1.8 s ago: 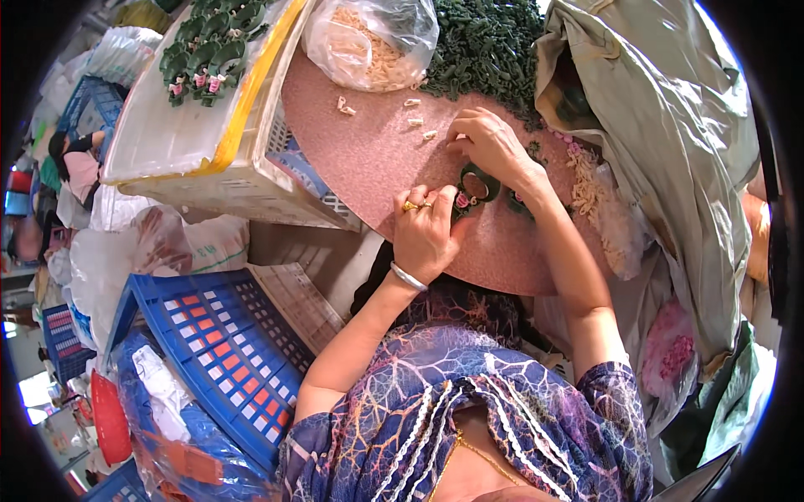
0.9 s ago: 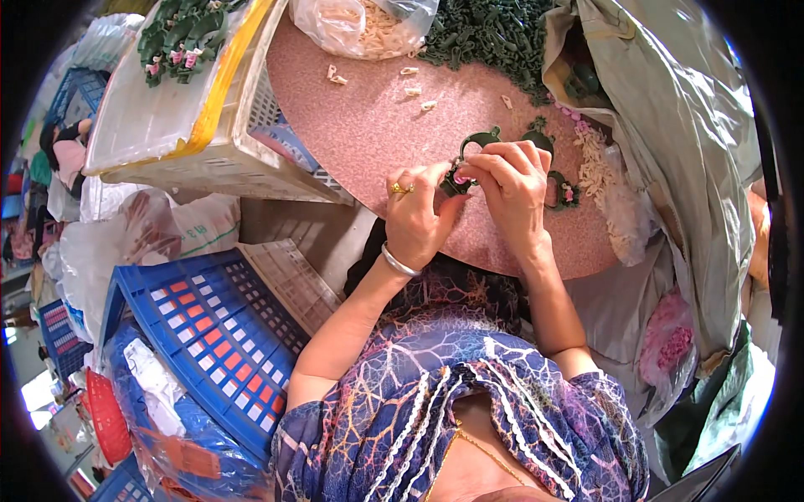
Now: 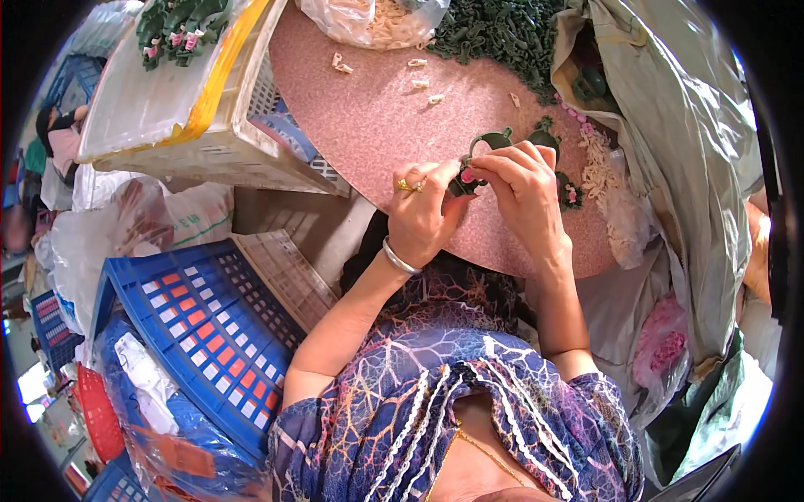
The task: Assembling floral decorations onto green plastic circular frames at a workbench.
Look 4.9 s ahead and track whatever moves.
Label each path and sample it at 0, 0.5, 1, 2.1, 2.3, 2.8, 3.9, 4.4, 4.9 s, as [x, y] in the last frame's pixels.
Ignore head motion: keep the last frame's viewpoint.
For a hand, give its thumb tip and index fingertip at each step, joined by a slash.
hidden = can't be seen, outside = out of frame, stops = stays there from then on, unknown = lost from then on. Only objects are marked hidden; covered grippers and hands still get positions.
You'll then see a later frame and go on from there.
green circular frame with pink flower: [479, 162] [478, 168] [477, 156] [423, 240] [424, 231] [414, 228] [448, 199] stops
small green plastic limb piece: hidden hidden hidden hidden hidden hidden [486, 123] [486, 123] [468, 133]
left hand: [471, 196]/[457, 161] [471, 198]/[457, 171] [470, 192]/[467, 158] [396, 233]/[413, 238] [412, 228]/[409, 238] [435, 226]/[414, 205] [445, 220]/[429, 196] [454, 217]/[432, 193] [456, 220]/[435, 194]
right hand: [482, 173]/[480, 165] [475, 166]/[479, 129] [528, 160]/[539, 133] [421, 199]/[414, 183] [416, 202]/[405, 168] [407, 169]/[397, 118] [516, 117]/[507, 95] [520, 116]/[511, 104] [467, 144]/[468, 119]

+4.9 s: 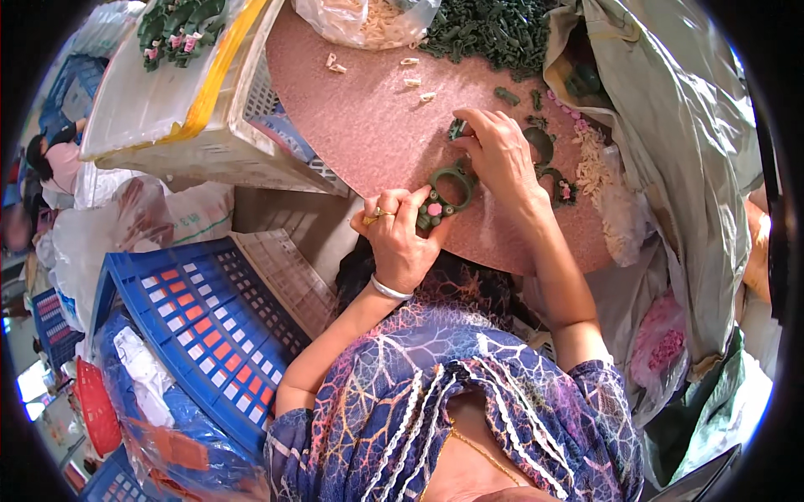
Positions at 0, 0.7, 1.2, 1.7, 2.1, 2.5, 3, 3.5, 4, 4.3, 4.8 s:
small green plastic limb piece: [456, 128] [468, 219] [452, 216] [442, 210] [439, 208] [446, 206] [440, 208] [439, 201] [438, 202] [435, 202] [446, 201]
right hand: [459, 140]/[459, 116] [480, 225]/[479, 210] [472, 222]/[469, 211] [473, 224]/[471, 214] [469, 221]/[472, 208] [473, 222]/[478, 213] [477, 220]/[470, 210] [487, 210]/[478, 202] [485, 211]/[475, 203] [480, 206]/[474, 199] [475, 136]/[470, 87]

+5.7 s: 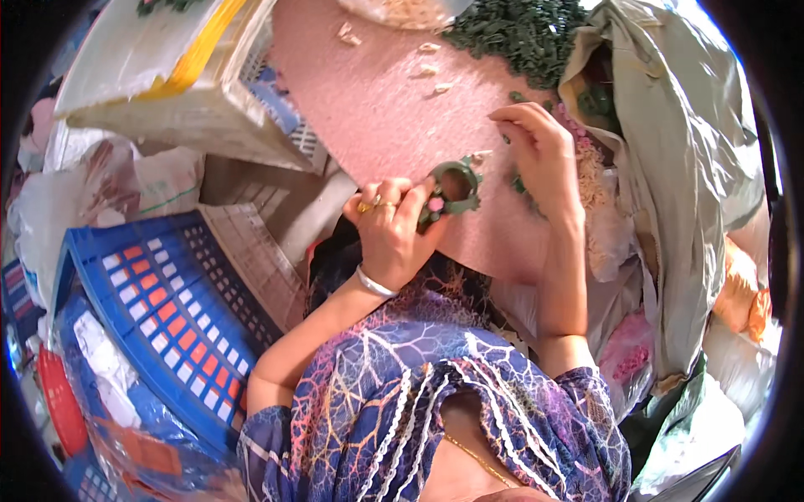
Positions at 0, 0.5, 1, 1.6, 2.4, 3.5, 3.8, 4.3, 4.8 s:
green circular frame with pink flower: [448, 191] [454, 190] [455, 191] [459, 197] [454, 185] [142, 16] stops
green circular frame with pink flower: [520, 184] [520, 184] [520, 184] [520, 184] [520, 184] [520, 184] [520, 184] [513, 170] [474, 201]
small green plastic limb piece: [505, 136] [487, 187] [458, 184] [445, 189] [446, 168] hidden hidden hidden hidden
left hand: [442, 214]/[432, 183] [446, 217]/[436, 182] [449, 218]/[440, 185] [451, 221]/[441, 187] [444, 211]/[422, 177] [150, 22]/[137, 41] [491, 200]/[493, 169] [471, 200]/[485, 184] [441, 231]/[445, 210]
right hand: [507, 129]/[499, 119] [478, 195]/[469, 175] [453, 194]/[454, 188] [453, 190]/[455, 183] [517, 173]/[523, 149] [507, 206]/[516, 195] [566, 226]/[586, 216] [540, 206]/[563, 201] [485, 149]/[473, 139]

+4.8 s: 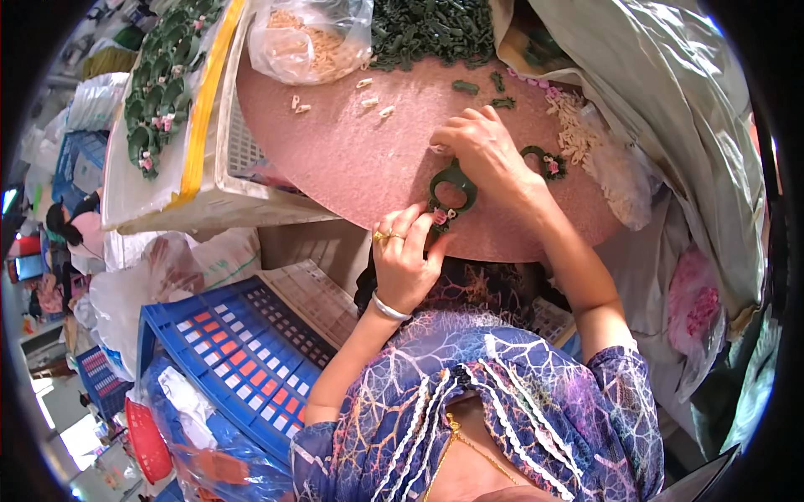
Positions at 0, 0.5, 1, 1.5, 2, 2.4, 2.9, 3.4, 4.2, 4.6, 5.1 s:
green circular frame with pink flower: [450, 197] [447, 183] [443, 185] [446, 183] [443, 188] [445, 189] [422, 175] [427, 178] [435, 187] stops
small beige plastic piece: [438, 148] [449, 184] [473, 188] [441, 195] [445, 193] [445, 188] [477, 166] [477, 172] [442, 192] stops
left hand: [442, 235]/[432, 214] [454, 220]/[435, 199] [451, 220]/[432, 200] [450, 223]/[434, 203] [450, 225]/[431, 204] [449, 225]/[427, 205] [435, 219]/[396, 203] [435, 217]/[403, 198] [447, 225]/[422, 208] unknown
right hand: [456, 145]/[440, 141] [463, 185]/[454, 180] [480, 188]/[465, 175] [451, 201]/[450, 191] [447, 205]/[447, 193] [456, 198]/[443, 182] [512, 167]/[501, 156] [492, 174]/[477, 161] [458, 199]/[446, 194] [456, 205]/[442, 199] [459, 208]/[445, 198]

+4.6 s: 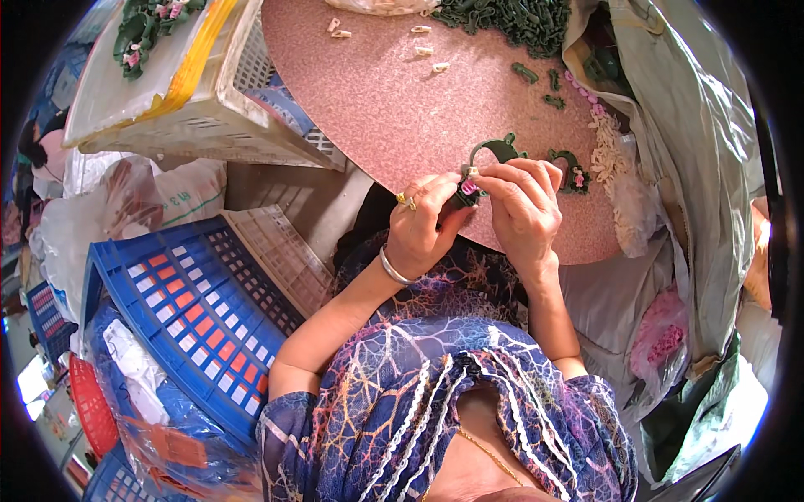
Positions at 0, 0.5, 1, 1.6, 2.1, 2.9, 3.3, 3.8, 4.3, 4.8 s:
green circular frame with pink flower: [484, 165] [485, 165] [479, 168] [479, 177] [483, 174] [478, 168] [445, 186] [433, 198] [425, 198] [439, 181]
right hand: [487, 188]/[479, 178] [490, 192]/[482, 178] [487, 177]/[486, 163] [484, 192]/[475, 171] [515, 183]/[509, 171] [534, 184]/[528, 163] [524, 184]/[516, 170] [488, 197]/[485, 185] [435, 208]/[427, 184] [447, 194]/[442, 164]

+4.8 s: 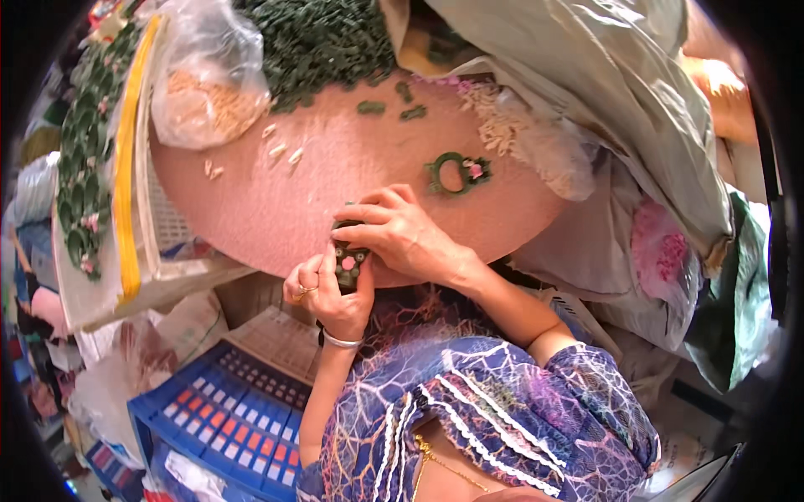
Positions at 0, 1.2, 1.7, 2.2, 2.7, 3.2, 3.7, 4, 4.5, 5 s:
green circular frame with pink flower: [350, 247] [365, 225] [372, 222] stops
small green plastic limb piece: [413, 113] [402, 132] [395, 246] [385, 240] [377, 241] [385, 228] [381, 230] stops
small green plastic limb piece: [371, 108] [371, 108] [371, 108] [371, 108] [371, 108] [371, 103] [368, 170] [375, 217] [355, 228] [357, 228]
left hand: [364, 256]/[332, 242] [377, 241]/[345, 231] [386, 243]/[348, 226] [386, 248]/[353, 224] [386, 249]/[356, 226] [385, 241]/[352, 222] stops
right hand: [363, 254]/[341, 234] [416, 127]/[408, 125] [405, 251]/[400, 238] [399, 241]/[396, 233] [396, 240]/[391, 230] [385, 116]/[382, 100] [368, 175]/[364, 163] [383, 220]/[375, 207] [368, 229]/[361, 219] [364, 222]/[364, 213]

